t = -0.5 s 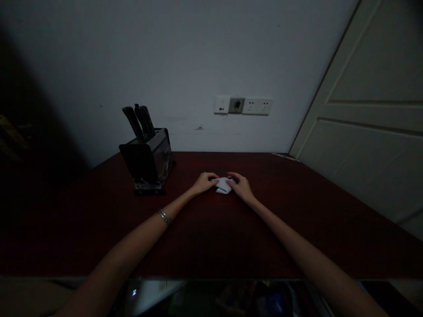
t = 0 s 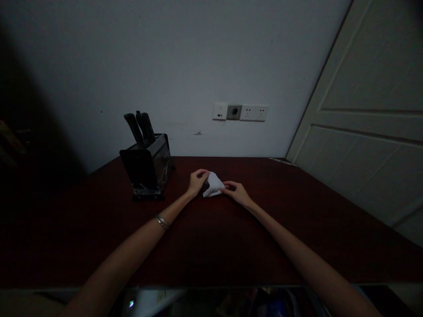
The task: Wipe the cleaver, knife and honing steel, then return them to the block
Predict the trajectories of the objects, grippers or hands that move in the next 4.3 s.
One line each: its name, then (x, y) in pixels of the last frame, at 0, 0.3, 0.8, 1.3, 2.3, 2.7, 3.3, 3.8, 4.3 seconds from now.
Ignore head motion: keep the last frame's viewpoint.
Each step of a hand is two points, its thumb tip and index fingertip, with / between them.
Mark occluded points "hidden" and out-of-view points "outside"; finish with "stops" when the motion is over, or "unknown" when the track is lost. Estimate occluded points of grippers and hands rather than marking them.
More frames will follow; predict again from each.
white and black cleaning cloth: (213, 185) (219, 183) (221, 191) (256, 193) (290, 214) (313, 222) (304, 213) (304, 213) hidden
left hand: (209, 173)/(210, 173) (212, 169)/(213, 169) (209, 186)/(211, 180) (239, 204)/(247, 196) (288, 249)/(289, 223) (317, 263)/(320, 235) (300, 233)/(302, 202) (151, 138)/(146, 109) unknown
right hand: (221, 190)/(221, 185) (229, 181)/(228, 181) (234, 185)/(232, 180) (279, 194)/(268, 189) (300, 224)/(289, 204) (326, 234)/(311, 211) (289, 197)/(279, 182) (190, 175)/(191, 154) (149, 159)/(158, 150)

